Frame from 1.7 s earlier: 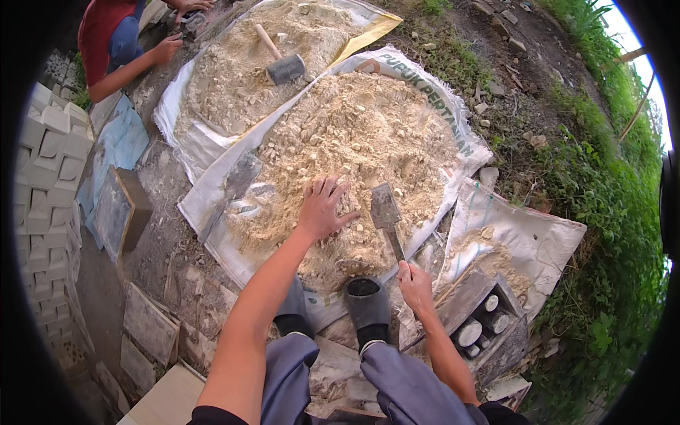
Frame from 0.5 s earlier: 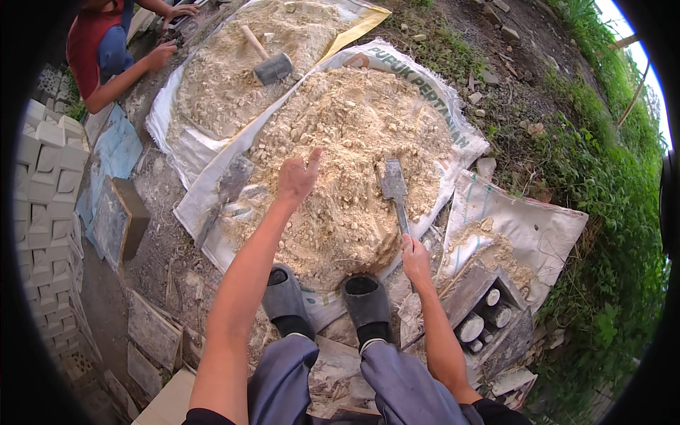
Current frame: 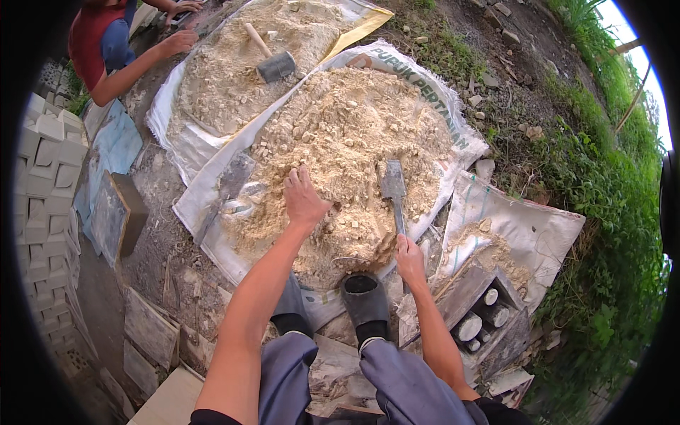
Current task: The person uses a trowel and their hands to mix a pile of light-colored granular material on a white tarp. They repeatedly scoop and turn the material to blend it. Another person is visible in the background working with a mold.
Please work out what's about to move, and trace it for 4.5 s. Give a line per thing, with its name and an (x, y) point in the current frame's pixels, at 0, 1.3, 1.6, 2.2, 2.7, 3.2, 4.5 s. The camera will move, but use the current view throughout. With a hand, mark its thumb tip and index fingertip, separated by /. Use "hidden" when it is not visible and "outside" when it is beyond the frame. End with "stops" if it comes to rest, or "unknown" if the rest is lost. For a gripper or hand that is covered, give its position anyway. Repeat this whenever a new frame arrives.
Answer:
left hand: (325, 201)/(300, 168) (325, 185)/(340, 166) (333, 183)/(319, 158) (335, 182)/(318, 190) (336, 197)/(337, 194) (341, 178)/(333, 147) (312, 208)/(307, 194)
right hand: (400, 236)/(396, 249) (395, 236)/(389, 249) (398, 239)/(402, 237) (370, 232)/(366, 224) (350, 206)/(360, 184) (355, 228)/(347, 212) (378, 220)/(386, 206)

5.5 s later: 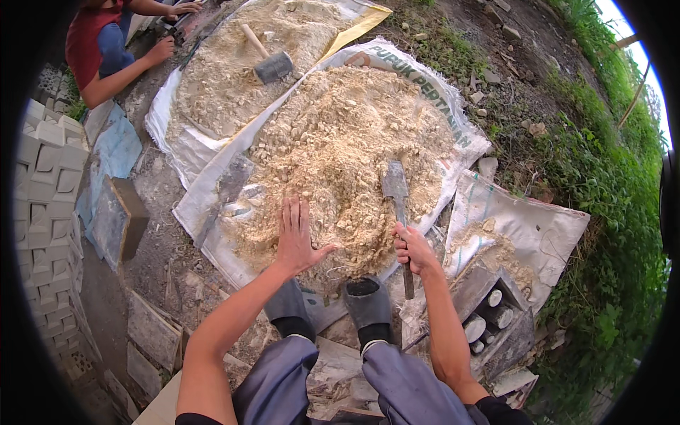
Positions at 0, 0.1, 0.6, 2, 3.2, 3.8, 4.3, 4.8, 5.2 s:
flat rectangular paddle tool: (397, 194) (397, 194) (398, 194) (406, 167) (374, 184) (357, 180) (381, 165) (424, 192) (432, 201)
left hand: (333, 243)/(307, 202) (332, 228)/(317, 194) (325, 183)/(309, 150) (342, 186)/(322, 159) (332, 187)/(325, 157) (303, 187)/(303, 170) (297, 185)/(300, 176) (362, 188)/(363, 175) (386, 197)/(394, 188)
right hand: (398, 223)/(396, 235) (397, 223)/(395, 235) (396, 223)/(393, 234) (405, 211)/(399, 227) (383, 218)/(386, 222) (367, 219)/(374, 222) (386, 210)/(391, 216) (420, 228)/(417, 242) (427, 232)/(420, 245)

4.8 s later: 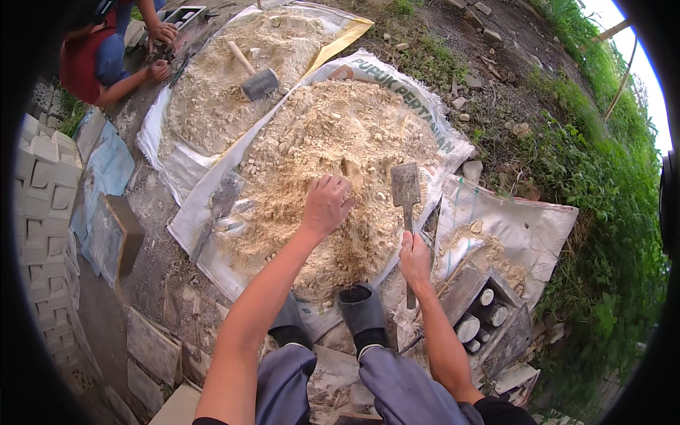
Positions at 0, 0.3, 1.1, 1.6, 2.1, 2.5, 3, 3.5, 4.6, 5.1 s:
flat rectangular paddle tool: (407, 199) (417, 207) (364, 171) (368, 171) (396, 210) (414, 185) (410, 185) (410, 185) (412, 186) (345, 199)
left hand: (347, 199)/(347, 186) (371, 206)/(378, 196) (318, 207)/(301, 179) (298, 211)/(296, 187) (356, 211)/(327, 166) (323, 194)/(313, 165) (335, 223)/(326, 203) (355, 226)/(353, 202) (328, 201)/(324, 183) (323, 223)/(299, 192)
right hand: (406, 234)/(404, 247) (414, 237)/(408, 251) (372, 217)/(378, 223) (373, 218)/(379, 228) (404, 243)/(403, 257) (418, 217)/(418, 228) (390, 238)/(385, 224) (379, 230)/(384, 213) (408, 210)/(417, 208) (363, 234)/(370, 233)

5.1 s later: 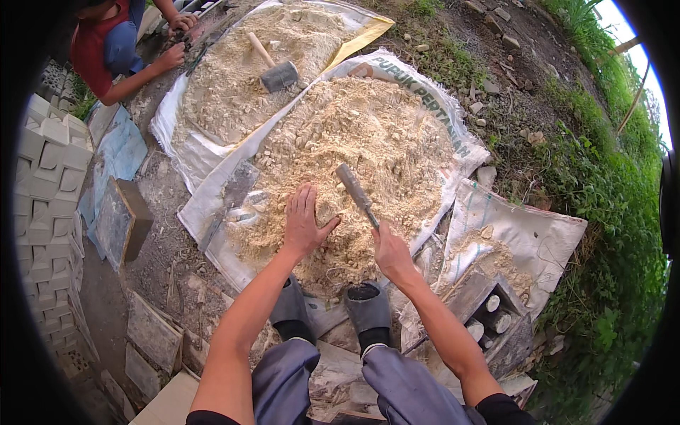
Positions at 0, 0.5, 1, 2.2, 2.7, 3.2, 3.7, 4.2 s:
flat rectangular paddle tool: (359, 197) (358, 203) (372, 209) (379, 203) (368, 209) (370, 207) (373, 200) (388, 193)
left hand: (335, 220)/(312, 188) (313, 212)/(315, 194) (307, 165)/(304, 177) (324, 227)/(319, 216) (339, 202)/(333, 193) (322, 213)/(315, 189) (313, 225)/(305, 196) (321, 209)/(323, 186)
right hand: (375, 233)/(382, 233) (375, 235)/(381, 234) (385, 238)/(392, 243) stops

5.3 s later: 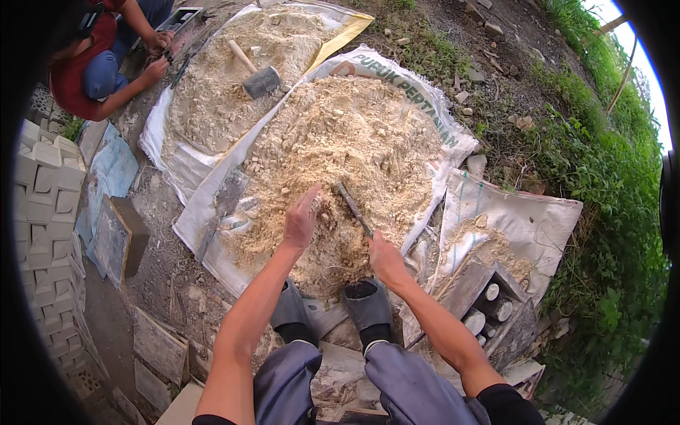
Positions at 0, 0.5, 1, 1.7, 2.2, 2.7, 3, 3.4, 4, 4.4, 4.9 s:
flat rectangular paddle tool: (354, 208) (362, 207) (359, 207) (361, 210) (374, 186) (377, 184) (364, 209) (366, 211) (372, 185) (396, 196) (377, 193)
metal trowel with gray handle: (223, 206) (223, 206) (223, 206) (223, 206) (223, 206) (223, 206) (223, 206) (223, 206) (223, 206) (328, 206) (327, 220)
left hand: (311, 206)/(320, 185) (327, 208)/(317, 177) (307, 226)/(306, 207) (297, 184)/(295, 176) (306, 205)/(299, 183) (287, 210)/(282, 192) (307, 211)/(299, 191) (329, 203)/(333, 183) (221, 225)/(211, 224) (327, 237)/(320, 235) (312, 228)/(305, 222)
right hand: (371, 235)/(377, 237) (376, 236)/(383, 239) (372, 238)/(379, 240) (373, 238)/(379, 244) (379, 229)/(385, 237) (379, 227)/(384, 231) (377, 239)/(382, 245) (377, 241)/(383, 246) (382, 218)/(386, 232) (397, 226)/(396, 240) (385, 228)/(388, 243)

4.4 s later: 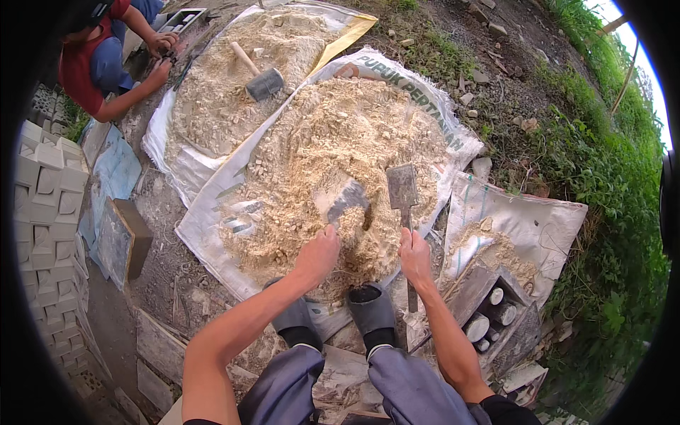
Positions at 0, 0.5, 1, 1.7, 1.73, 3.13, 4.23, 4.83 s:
flat rectangular paddle tool: (404, 201) (386, 197) (354, 217) (396, 203) (396, 204) (362, 203) (409, 221) (387, 202)
metal trowel with gray handle: (336, 210) (334, 224) (328, 226) (327, 224) (327, 224) (320, 229) (322, 217) (309, 220)
left hand: (334, 241)/(327, 239) (319, 231)/(312, 225) (321, 233)/(311, 227) (280, 173)/(258, 154) (282, 174)/(261, 154) (314, 240)/(297, 233) (351, 254)/(370, 242) (308, 227)/(291, 217)
right hand: (405, 231)/(404, 245) (392, 233)/(395, 248) (370, 251)/(378, 254) (403, 225)/(403, 241) (404, 226)/(403, 243) (374, 234)/(382, 249) (413, 240)/(412, 259) (394, 237)/(393, 254)

